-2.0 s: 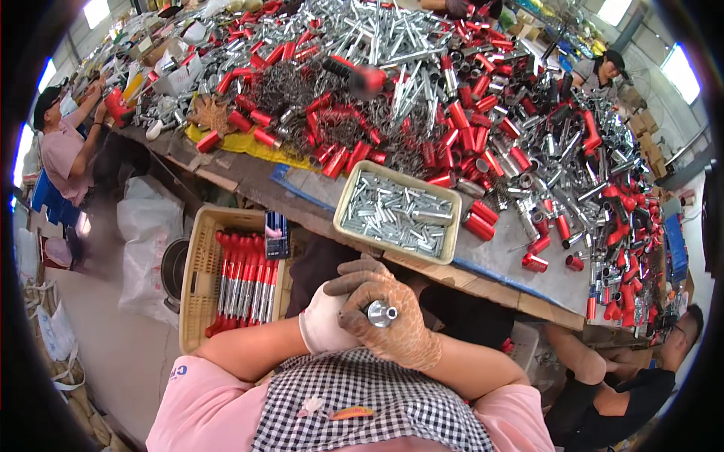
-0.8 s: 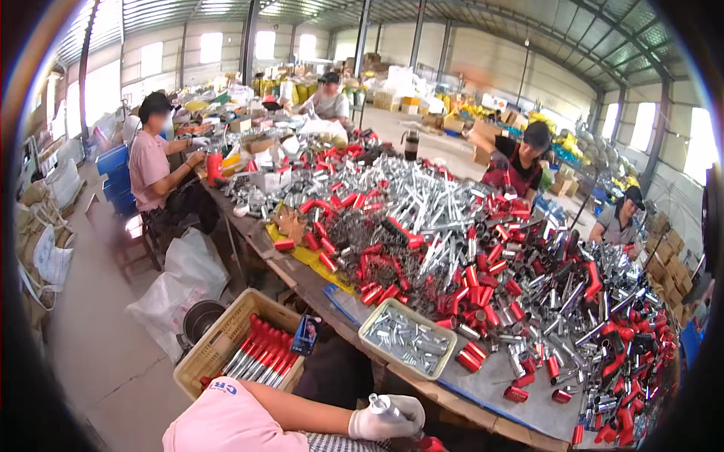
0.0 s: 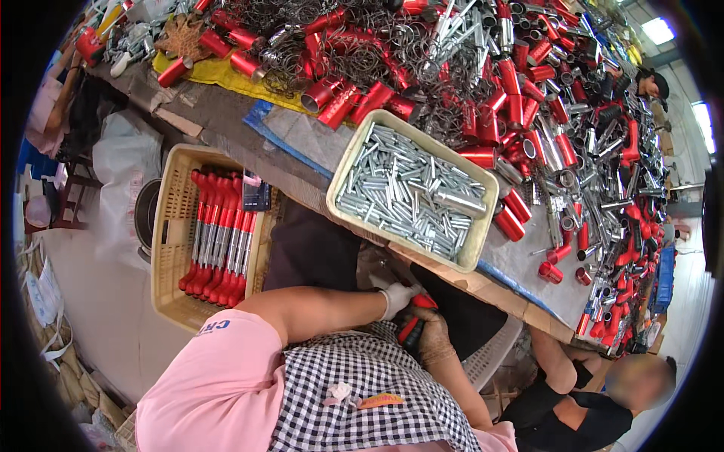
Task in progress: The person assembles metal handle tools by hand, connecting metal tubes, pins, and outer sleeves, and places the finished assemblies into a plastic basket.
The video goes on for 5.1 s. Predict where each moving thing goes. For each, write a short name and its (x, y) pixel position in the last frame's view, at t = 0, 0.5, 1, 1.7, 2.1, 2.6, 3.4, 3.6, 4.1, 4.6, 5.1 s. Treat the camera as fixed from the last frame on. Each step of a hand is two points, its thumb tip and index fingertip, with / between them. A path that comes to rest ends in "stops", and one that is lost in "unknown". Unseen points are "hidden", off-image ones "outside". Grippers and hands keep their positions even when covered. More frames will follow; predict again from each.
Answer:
red-handled chrome tool: (416, 310) (416, 296) (411, 277) (407, 283) (407, 285) (412, 286) hidden hidden hidden hidden hidden
left hand: (420, 283)/(423, 291) (418, 268)/(416, 275) (412, 273)/(420, 280) (405, 273)/(410, 282) (404, 273)/(409, 281) (407, 272)/(412, 279) (415, 267)/(417, 273) (400, 277)/(411, 276) (410, 273)/(415, 277) (411, 270)/(415, 274) (414, 266)/(405, 260)
right hand: (414, 309)/(410, 305) (417, 295)/(411, 293) (411, 289)/(402, 298) (404, 292)/(397, 300) (404, 293)/(396, 302) (406, 293)/(400, 300) (392, 287)/(390, 286) (403, 288)/(399, 290) (413, 296)/(407, 302) (410, 291)/(404, 296) (405, 289)/(399, 292)

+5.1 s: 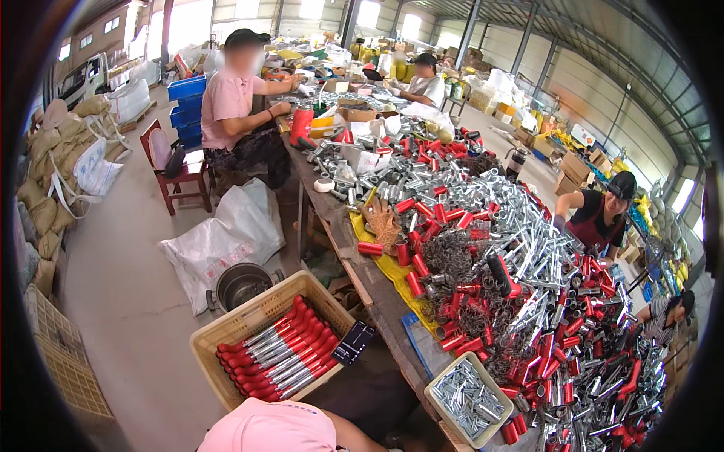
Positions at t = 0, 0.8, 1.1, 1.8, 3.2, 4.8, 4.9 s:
red-handled chrome tool: hidden hidden hidden outside (389, 432) outside outside
chrome outer sleeve: hidden hidden hidden hidden (372, 374) outside outside
left hand: outside (397, 451)/(394, 447) outside/(387, 450) (415, 451)/outside (376, 308)/(357, 334) outside outside
right hand: outside (419, 440)/(414, 439) (404, 434)/(399, 433) outside outside/(383, 440) outside outside

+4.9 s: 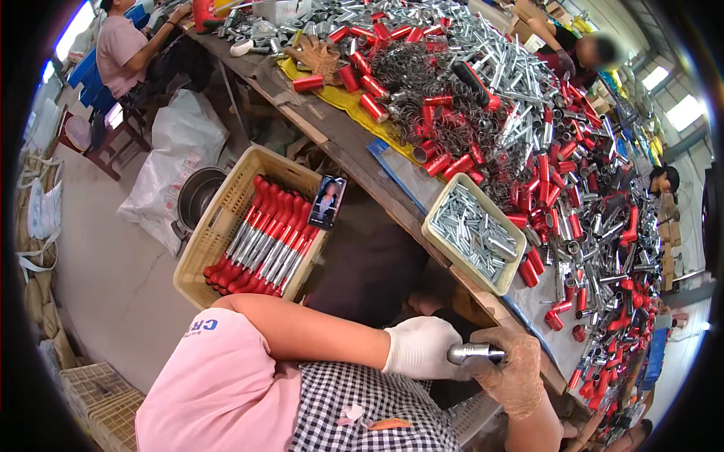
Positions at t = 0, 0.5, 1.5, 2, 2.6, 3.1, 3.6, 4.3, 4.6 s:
red-handled chrome tool: (457, 354) (402, 327) (423, 327) (450, 343) (453, 330) (469, 334) (460, 322) (471, 321) (471, 321)
chrome outer sleeve: (480, 354) (473, 325) (470, 319) (466, 345) (466, 329) (498, 336) (545, 308) (534, 276) (534, 293)
left hand: (462, 378)/(447, 361) (335, 254)/(327, 230) (403, 317)/(411, 285) (447, 365)/(447, 350) (461, 354)/(451, 342) (460, 356)/(453, 342) (468, 347)/(454, 337) (478, 343)/(467, 335) (477, 342)/(466, 335)
right hand: (464, 357)/(477, 339) (466, 322)/(477, 315) (461, 320)/(473, 310) (446, 353)/(458, 331) (483, 369)/(478, 339) (488, 341)/(496, 309) (537, 311)/(543, 299) (530, 278)/(531, 282) (579, 285)/(579, 281)

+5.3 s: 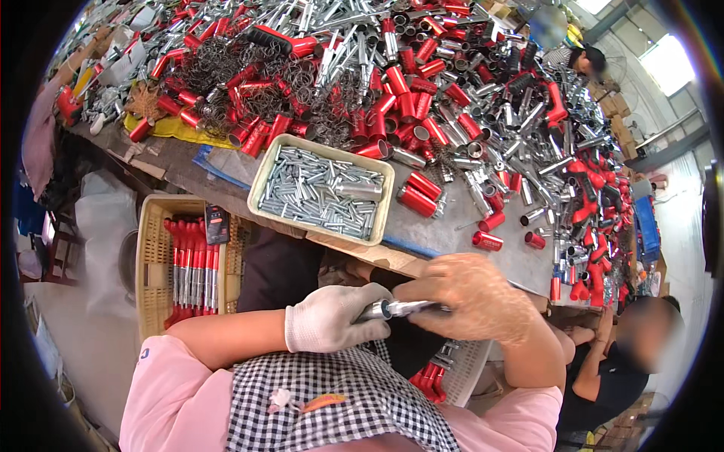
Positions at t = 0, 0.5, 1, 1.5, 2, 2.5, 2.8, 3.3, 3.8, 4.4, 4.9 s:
red-handled chrome tool: (373, 311) (345, 307) (333, 321) (321, 315) (322, 320) (333, 325) (252, 293) (370, 300) (378, 324) (372, 314) (373, 316)
chrome outer sleeve: (436, 307) (426, 275) (346, 323) (344, 310) (345, 315) (358, 322) (203, 226) hidden hidden hidden hidden
left hand: (388, 333)/(385, 306) (354, 332)/(352, 308) (351, 341)/(354, 311) (336, 340)/(337, 310) (334, 344)/(338, 313) (341, 341)/(337, 318) (227, 243)/(238, 250) (231, 245)/(210, 223) (237, 244)/(215, 222) (374, 294)/(381, 297) (368, 284)/(374, 283)
right hand: (417, 318)/(405, 297) (421, 259)/(425, 223) (371, 340)/(345, 318) (358, 332)/(349, 276) (329, 330)/(332, 272) (352, 339)/(350, 312) (305, 360)/(289, 295) (385, 332)/(388, 311) (375, 328)/(375, 320) (371, 305)/(366, 305) (371, 304)/(369, 299)

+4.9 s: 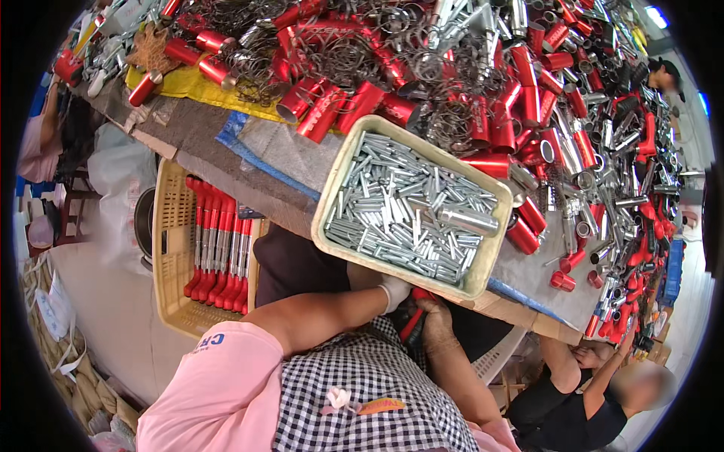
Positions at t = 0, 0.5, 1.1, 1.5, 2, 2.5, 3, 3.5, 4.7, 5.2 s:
red-handled chrome tool: (416, 310) (416, 336) (415, 385) (412, 435) outside outside outside outside (155, 450) (158, 384)
chrome outer sleeve: hidden hidden hidden (344, 296) (196, 323) (149, 312) (221, 303) (225, 303) (162, 335) (107, 269)
left hand: (417, 273)/(422, 271) (400, 294)/(400, 279) (390, 294)/(386, 282) (325, 236)/(346, 256) (122, 264)/(149, 309) (77, 242)/(108, 289) (140, 207)/(168, 271) (147, 214)/(171, 254) (79, 281)/(121, 319) (73, 259)/(120, 264)
right hand: (418, 299)/(416, 290) (403, 263)/(413, 257) (379, 269)/(376, 260) (431, 373)/(409, 358) (359, 400)/(331, 348) (356, 411)/(318, 382) (358, 415)/(358, 342) (353, 376)/(332, 367) (330, 410)/(286, 401) (302, 384)/(250, 353)

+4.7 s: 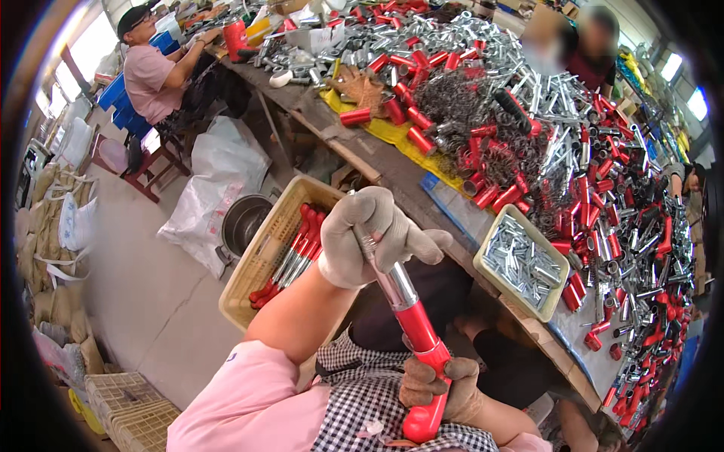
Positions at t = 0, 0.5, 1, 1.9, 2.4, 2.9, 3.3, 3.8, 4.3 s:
red-handled chrome tool: (412, 316) (385, 291) (305, 285) (330, 283) (335, 265) (335, 265) (335, 265) hidden hidden
chrome outer sleeve: (382, 267) (333, 206) (294, 261) hidden hidden hidden hidden hidden hidden
left hand: (356, 188)/(367, 236) (304, 176)/(358, 208) (325, 324)/(323, 312) (330, 329)/(330, 315) (335, 315)/(325, 307) (378, 278)/(362, 248) (375, 273)/(363, 245) (407, 246)/(406, 237) (558, 300)/(561, 285)
right hand: (464, 366)/(421, 365) (444, 348)/(392, 329) (351, 349)/(348, 343) (402, 327)/(393, 324) (422, 334)/(414, 323) (441, 353)/(441, 334) (441, 361)/(443, 339) (488, 369)/(494, 344) (558, 359)/(568, 341)

